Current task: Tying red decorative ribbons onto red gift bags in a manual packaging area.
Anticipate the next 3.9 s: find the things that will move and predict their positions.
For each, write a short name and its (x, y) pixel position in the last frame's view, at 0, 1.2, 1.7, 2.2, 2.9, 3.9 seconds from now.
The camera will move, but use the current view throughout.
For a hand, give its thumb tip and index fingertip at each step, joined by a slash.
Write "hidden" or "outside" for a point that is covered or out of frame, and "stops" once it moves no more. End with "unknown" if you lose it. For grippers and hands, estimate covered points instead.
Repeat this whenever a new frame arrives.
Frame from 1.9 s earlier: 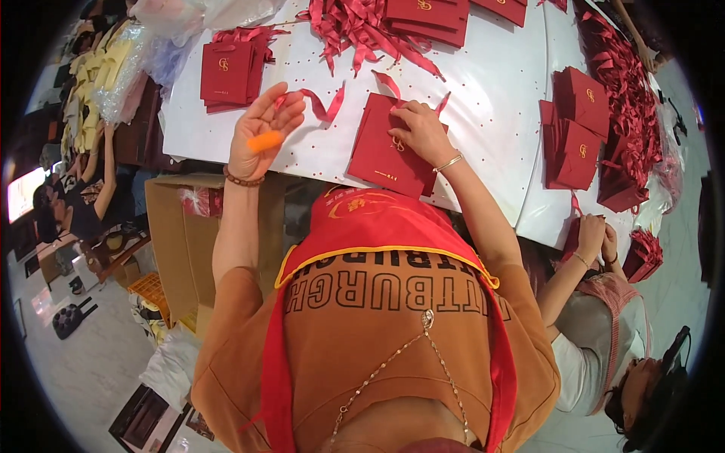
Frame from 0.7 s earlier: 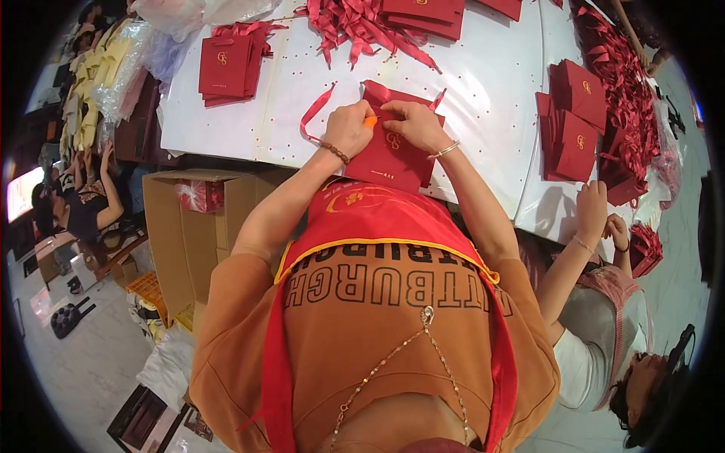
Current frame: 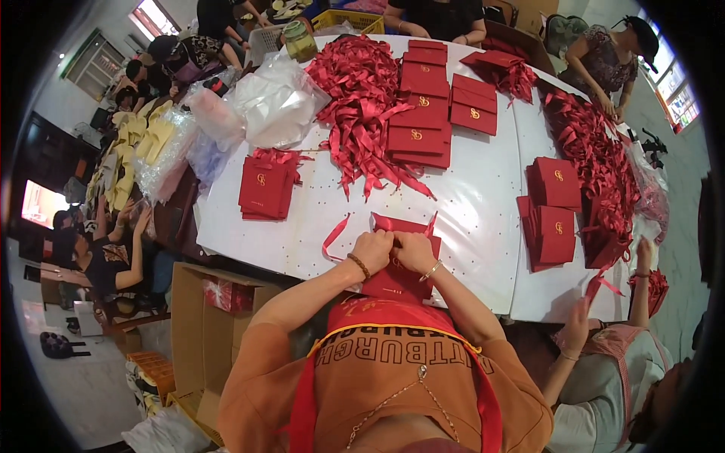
red satin ribbon: (328, 243) (357, 263) (358, 260) (376, 255) (362, 254) (364, 257)
left hand: (387, 246)/(387, 241) (390, 218)/(391, 219) (326, 242)/(311, 241) (391, 232)/(392, 230) (405, 247)/(407, 241) (407, 254)/(411, 243)
right hand: (393, 248)/(393, 240) (390, 255)/(391, 248) (400, 247)/(403, 238) (396, 251)/(399, 238) (417, 254)/(419, 245) (416, 256)/(415, 243)

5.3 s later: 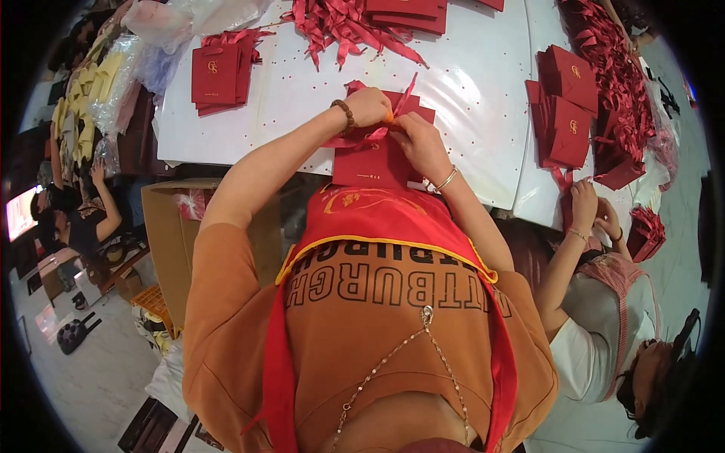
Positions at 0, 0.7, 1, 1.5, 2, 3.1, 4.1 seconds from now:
red gift bag with gold logo: (373, 153) (370, 151) (370, 148) (370, 150) (367, 132) (222, 80) (223, 73)
red satin ribbon: (351, 143) (344, 144) (347, 144) (345, 145) (373, 98) hidden hidden
left hand: (390, 114)/(388, 115) (370, 98)/(371, 85) (364, 91)/(365, 81) (388, 85)/(377, 94) (346, 85)/(347, 81) (220, 59)/(200, 62) (268, 41)/(269, 34)
right hand: (394, 134)/(395, 125) (396, 133)/(398, 123) (398, 131)/(400, 121) (383, 135)/(388, 107) (387, 118)/(399, 99) (400, 123)/(399, 119) (388, 120)/(396, 99)

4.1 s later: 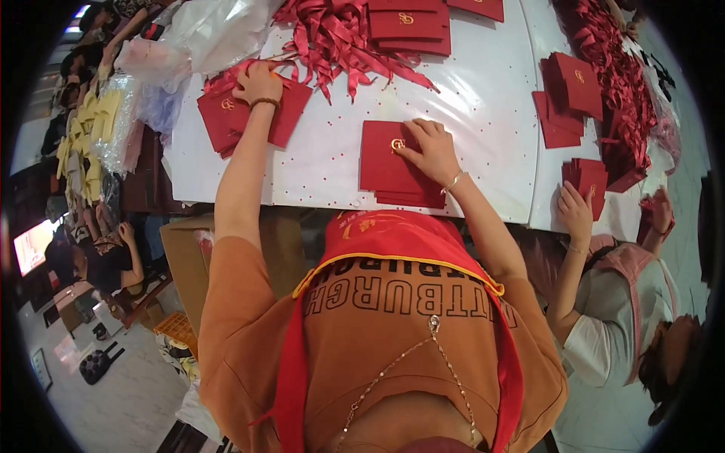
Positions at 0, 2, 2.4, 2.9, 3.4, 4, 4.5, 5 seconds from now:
red gift bag with gold logo: (230, 113) (224, 135) stops
red gift bag with gold logo: (399, 157) (400, 155) (401, 163) (403, 166) (404, 171) stops
red satin ribbon: hidden hidden (348, 72) (339, 94) (334, 99) (346, 109) (342, 107) (339, 110)
left hand: (271, 74)/(270, 67) (297, 96)/(302, 87) (344, 100)/(351, 91) (338, 151)/(344, 143) (332, 136)/(334, 127) (379, 151)/(380, 144) (384, 151)/(386, 147) (384, 155)/(379, 147)
right hand: (404, 148)/(409, 126) (385, 167)/(392, 124) (397, 171)/(407, 130) (390, 166)/(398, 126) (395, 159)/(391, 139) (391, 160)/(389, 141) (391, 157)/(386, 142) (391, 161)/(394, 146)

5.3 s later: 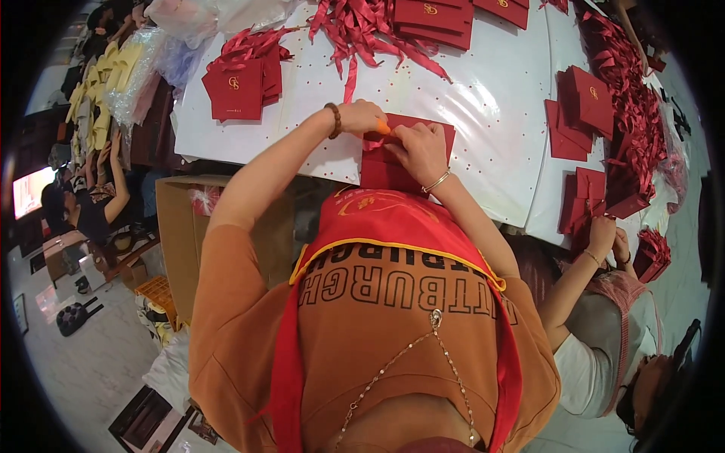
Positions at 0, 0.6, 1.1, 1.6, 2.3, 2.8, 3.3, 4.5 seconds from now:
red satin ribbon: (350, 88) (346, 138) (357, 134) (381, 128) (364, 138) stops
left hand: (381, 130)/(372, 128) (374, 69)/(373, 76) (352, 98)/(347, 96) (396, 124)/(394, 121) (415, 135)/(414, 134) (418, 135)/(417, 130) (423, 144)/(421, 137) (418, 139)/(417, 126)
right hand: (391, 145)/(398, 138) (390, 141)/(393, 131) (392, 137)/(398, 125) (419, 145)/(425, 133) (424, 147)/(428, 131) (426, 148)/(428, 132) (427, 148)/(432, 137) (429, 149)/(430, 138)

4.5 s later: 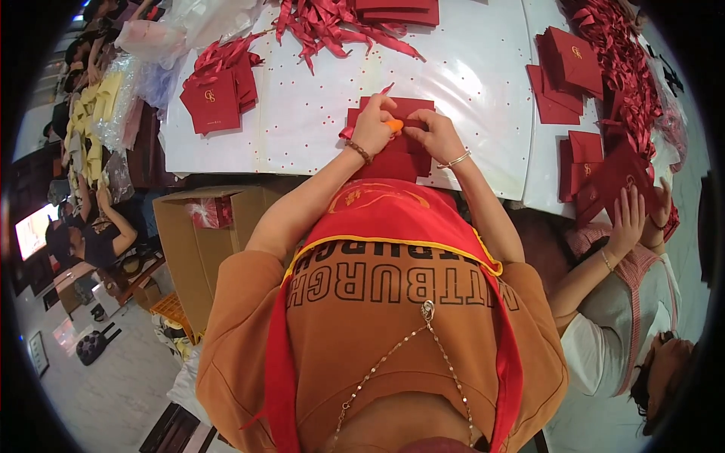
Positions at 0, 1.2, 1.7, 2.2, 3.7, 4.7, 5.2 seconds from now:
red gift bag with gold logo: (390, 140) (387, 141) (385, 139) (377, 131) (406, 148) stops
red satin ribbon: (347, 133) (374, 133) (381, 86) (405, 91) (395, 88) stops
left hand: (397, 123)/(394, 110) (399, 118)/(394, 120) (372, 57)/(376, 58) (367, 99)/(374, 91) (377, 119)/(380, 111) (386, 114)/(385, 108) (387, 113)/(387, 109)
right hand: (410, 131)/(409, 120) (405, 132)/(404, 123) (403, 139)/(403, 125) (410, 129)/(408, 115) (403, 120)/(402, 106) (399, 122)/(396, 109) (400, 123)/(396, 111)

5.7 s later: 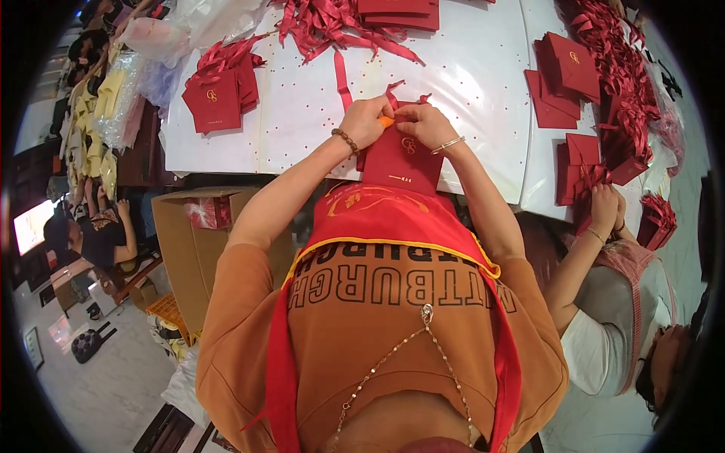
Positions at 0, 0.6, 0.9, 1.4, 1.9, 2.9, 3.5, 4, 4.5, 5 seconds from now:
red satin ribbon: (392, 94) (410, 95) (420, 95) (437, 97) (432, 101) (425, 109) stops
red satin ribbon: (342, 82) (343, 84) (341, 82) (340, 82) (352, 123) (347, 131) (371, 106) (347, 131) (351, 131) (360, 122)
left hand: (389, 120)/(388, 114) (386, 120)/(386, 104) (393, 121)/(394, 105) (388, 109)/(383, 108) (380, 124)/(372, 126) (349, 76)/(346, 70) (379, 109)/(386, 109) (398, 125)/(401, 120) (400, 124)/(403, 110) (402, 125)/(404, 120)
right hand: (398, 127)/(394, 116) (398, 128)/(393, 116) (401, 128)/(394, 115) (398, 131)/(404, 121) (388, 134)/(388, 126) (394, 127)/(397, 118) (419, 135)/(422, 120) (414, 131)/(416, 118) stops

